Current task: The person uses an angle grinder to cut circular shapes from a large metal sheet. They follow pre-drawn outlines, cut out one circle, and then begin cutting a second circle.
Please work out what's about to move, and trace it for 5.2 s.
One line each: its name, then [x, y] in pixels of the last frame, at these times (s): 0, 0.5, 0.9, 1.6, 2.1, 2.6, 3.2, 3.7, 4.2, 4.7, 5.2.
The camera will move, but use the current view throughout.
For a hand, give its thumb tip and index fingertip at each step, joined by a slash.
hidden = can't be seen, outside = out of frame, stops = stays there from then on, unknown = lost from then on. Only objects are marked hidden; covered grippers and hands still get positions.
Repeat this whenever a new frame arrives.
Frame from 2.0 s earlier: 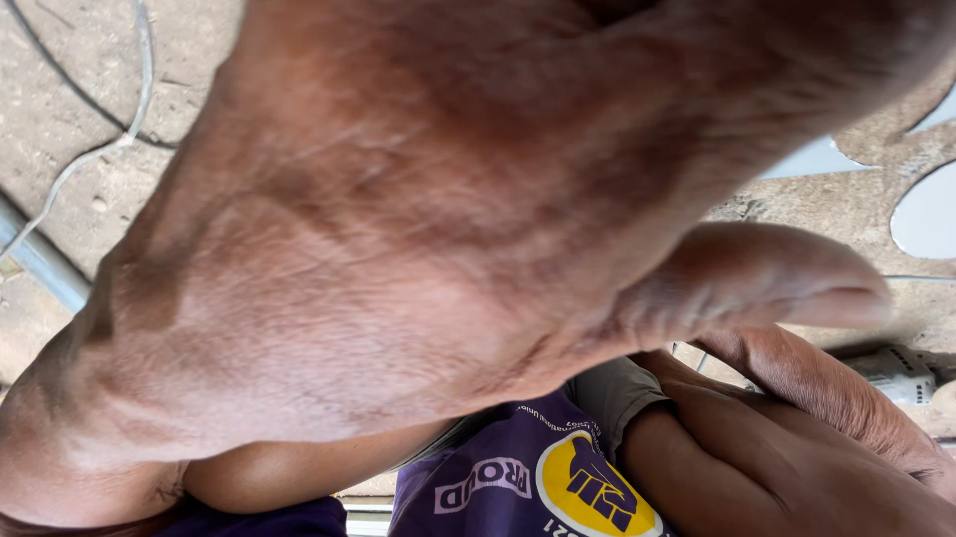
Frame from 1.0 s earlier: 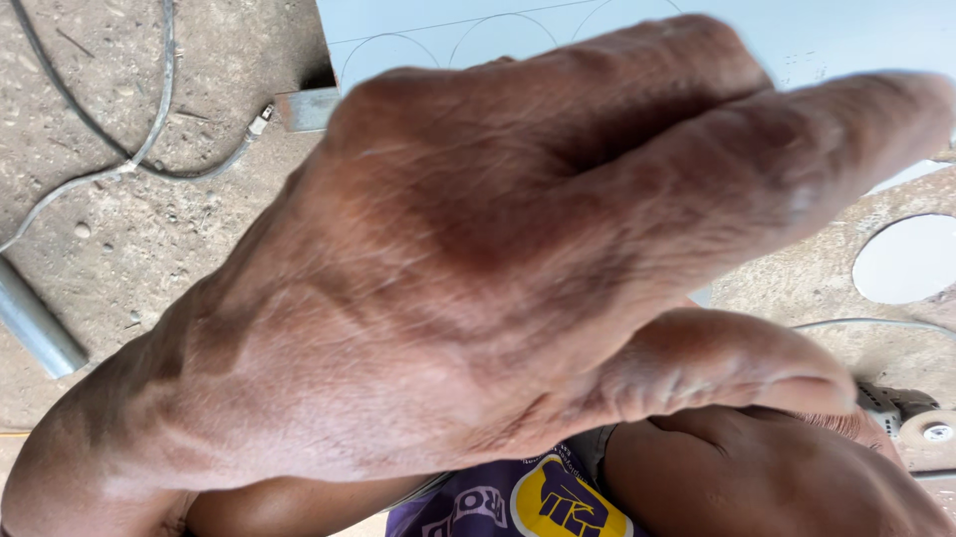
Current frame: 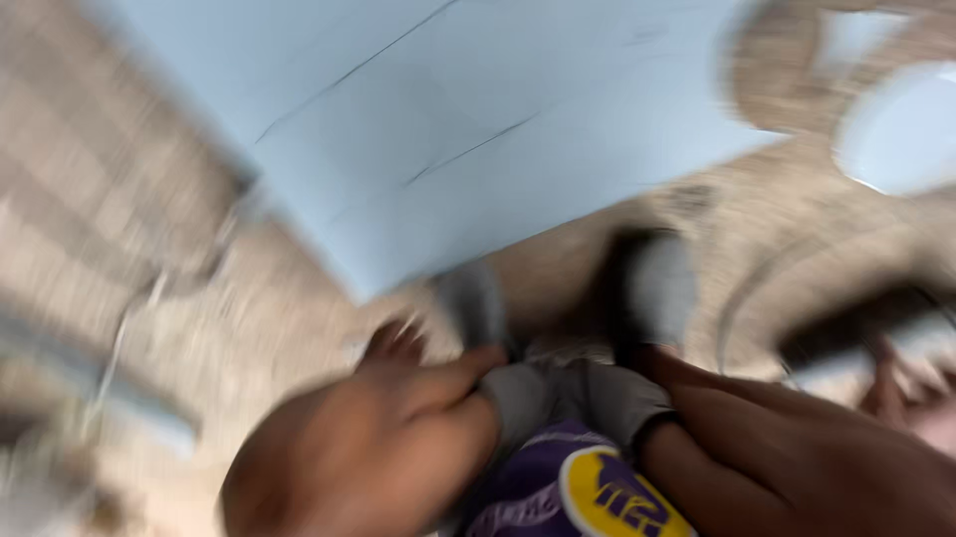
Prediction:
grey corded angle grinder: [874, 331] [878, 328] [879, 327] [867, 329] outside outside outside outside [745, 317] [726, 326] [711, 320]
left hand: [427, 352]/[387, 269] [421, 487]/[371, 381] [938, 504]/outside [322, 178]/[273, 113] [771, 344]/[768, 298] outside [844, 500]/[826, 422] [634, 409]/[641, 351] [627, 386]/[653, 302] [581, 360]/[623, 296] [585, 372]/[618, 310]
right hand: [601, 364]/[627, 286] [677, 346]/[710, 298] [830, 333]/[903, 345] [833, 321]/[883, 332] [894, 335]/outside outside unknown

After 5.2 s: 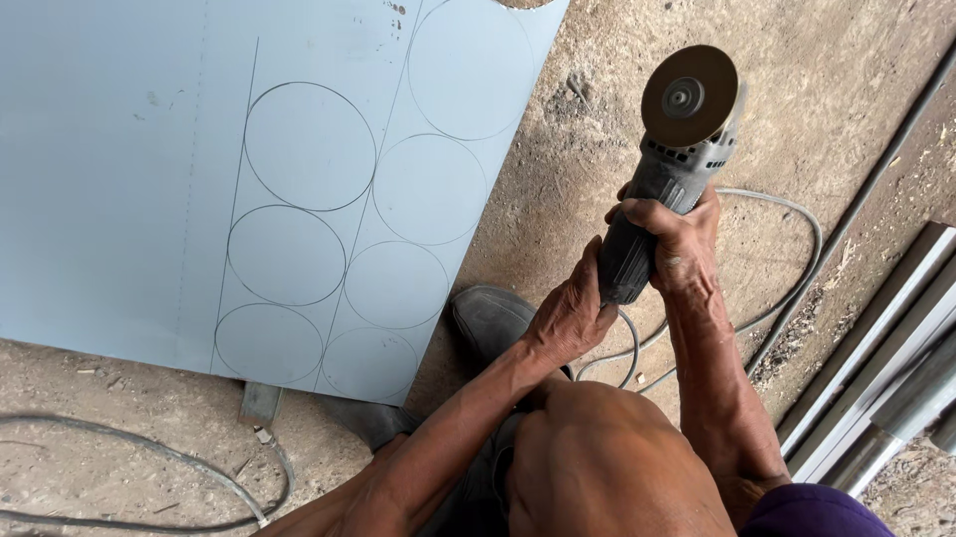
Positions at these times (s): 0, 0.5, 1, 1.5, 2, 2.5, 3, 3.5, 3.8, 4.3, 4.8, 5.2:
grey corded angle grinder: [668, 176] [603, 179] [581, 184] [577, 184] [578, 184] [576, 189] [578, 185] [579, 182] [588, 176] [584, 180] stops
left hand: [617, 304]/[594, 233] [581, 308]/[558, 235] [563, 308]/[536, 242] [551, 313]/[530, 244] [553, 311]/[529, 244] [557, 316]/[530, 248] [557, 311]/[530, 244] [560, 314]/[531, 243] [573, 306]/[540, 239] [574, 302]/[553, 243] [573, 302]/[551, 244] [574, 307]/[555, 252]
right hand: [632, 208]/[646, 175] [567, 202]/[603, 172] [543, 207]/[583, 178] [536, 207]/[572, 182] [536, 208]/[574, 182] [537, 215]/[578, 187] [536, 209]/[580, 176] [537, 208]/[581, 173] [548, 201]/[593, 169] [547, 209]/[585, 174] [545, 210]/[586, 172] [548, 210]/[584, 165]

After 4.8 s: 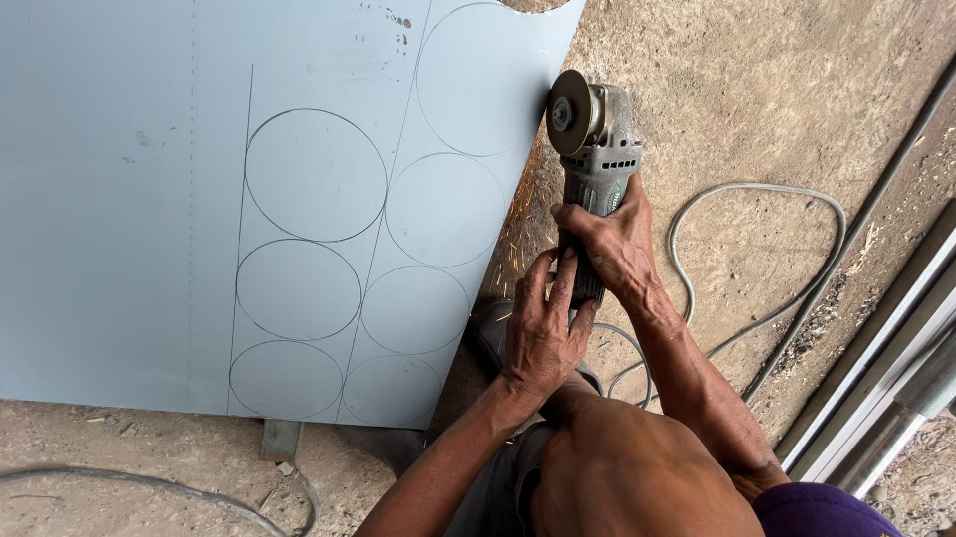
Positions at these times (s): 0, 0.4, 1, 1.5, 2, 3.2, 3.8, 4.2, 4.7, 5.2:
grey corded angle grinder: [596, 182] [597, 183] [605, 174] [598, 178] [595, 177] [601, 169] [603, 170] [621, 155] [613, 158] [613, 152]
left hand: [595, 308]/[570, 251] [596, 312]/[573, 258] [606, 316]/[586, 258] [613, 322]/[584, 265] [612, 318]/[580, 261] [623, 321]/[588, 261] [625, 322]/[592, 260] [636, 314]/[603, 250] stops
right hand: [561, 215]/[600, 171] [564, 215]/[597, 164] [572, 207]/[605, 159] [566, 212]/[600, 162] [563, 208]/[602, 156] [568, 199]/[603, 142] [567, 202]/[625, 145] [584, 192]/[622, 137] [579, 198]/[615, 143] [578, 185]/[619, 122]

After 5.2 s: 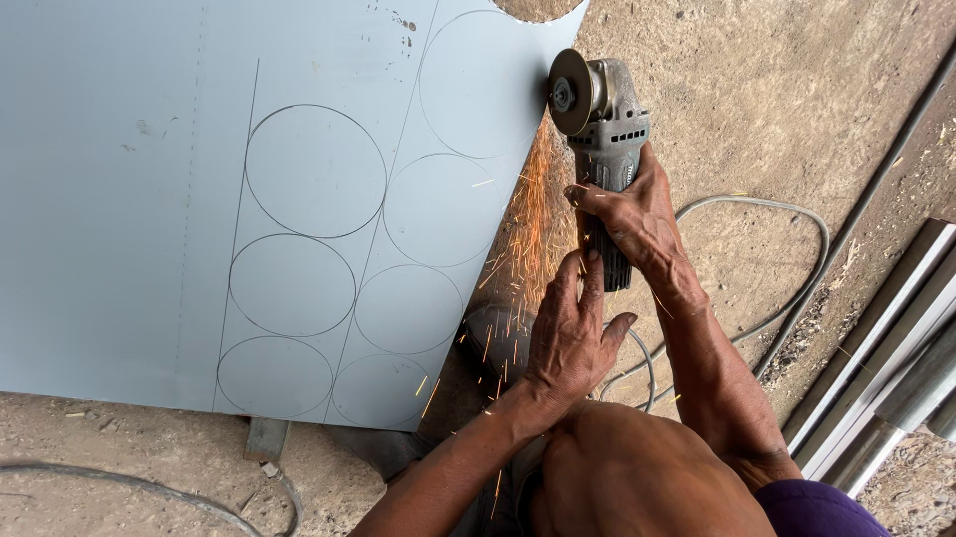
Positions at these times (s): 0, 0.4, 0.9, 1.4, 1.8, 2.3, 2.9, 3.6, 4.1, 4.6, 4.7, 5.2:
grey corded angle grinder: [606, 163] [606, 155] [634, 150] [618, 151] [614, 149] [614, 146] [616, 141] [674, 126] [820, 144] [657, 127] [643, 131] [631, 150]
left hand: [633, 319]/[593, 255] [636, 321]/[596, 255] [647, 328]/[621, 255] [653, 326]/[621, 246] [649, 323]/[614, 245] [649, 322]/[610, 246] [655, 322]/[619, 244] [554, 248]/[566, 213] [276, 213]/[186, 125] [268, 261]/[146, 162] [263, 271]/[139, 171] [251, 296]/[129, 190]
right hand: [572, 194]/[613, 135] [573, 192]/[609, 140] [601, 192]/[633, 132] [591, 193]/[619, 131] [587, 190]/[613, 134] [584, 187]/[616, 130] [588, 184]/[617, 127] [639, 169]/[661, 107] [762, 206]/[815, 89] [628, 173]/[658, 95] [614, 180]/[640, 104] [603, 192]/[629, 130]

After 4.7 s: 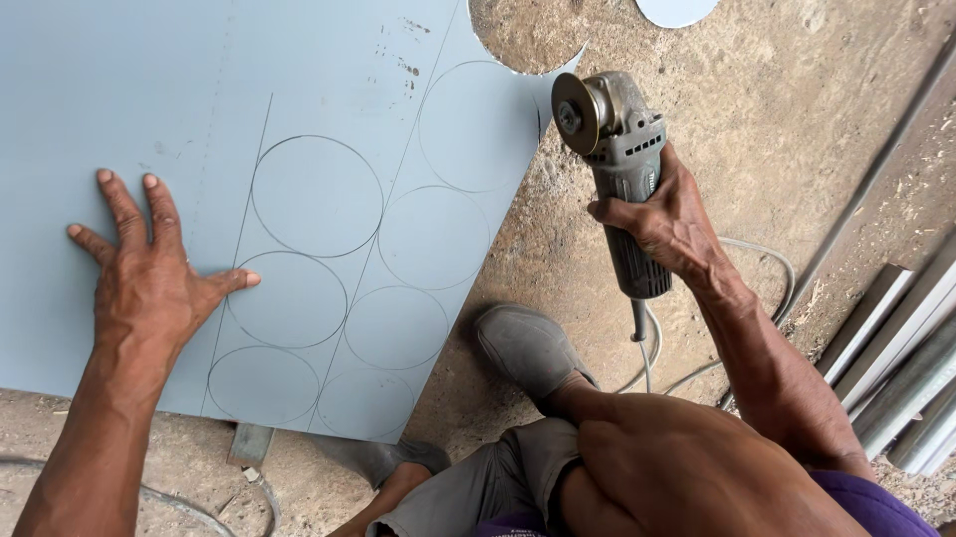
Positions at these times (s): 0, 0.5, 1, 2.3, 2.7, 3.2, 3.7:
grey corded angle grinder: [626, 173] [615, 189] [613, 192] [643, 168] [627, 176] [624, 173] [624, 168]
left hand: [258, 281]/[144, 180] [245, 305]/[134, 200] [244, 305]/[134, 205] stops
right hand: [597, 218]/[625, 147] [587, 227]/[614, 169] [585, 228]/[613, 173] [605, 208]/[630, 154] [601, 220]/[628, 149] stops

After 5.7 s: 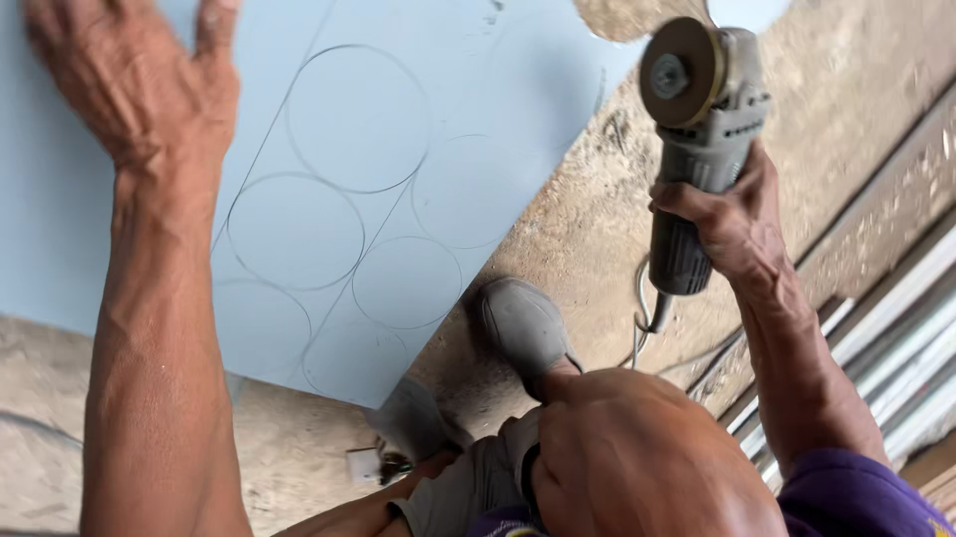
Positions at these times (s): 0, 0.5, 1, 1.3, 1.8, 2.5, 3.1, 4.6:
grey corded angle grinder: [702, 152] [670, 180] [671, 177] [662, 182] [660, 182] [660, 177] [668, 169] [666, 158]
left hand: [215, 3]/outside [217, 33]/outside [209, 56]/outside [200, 81]/[74, 5] [197, 89]/[73, 17] [201, 94]/[75, 24] [204, 100]/[87, 35] [210, 49]/outside
right hand: [663, 193]/[688, 144] [633, 213]/[672, 152] [635, 211]/[673, 144] [630, 218]/[667, 151] [626, 216]/[666, 154] [627, 210]/[665, 153] [634, 205]/[669, 143] [635, 200]/[670, 132]

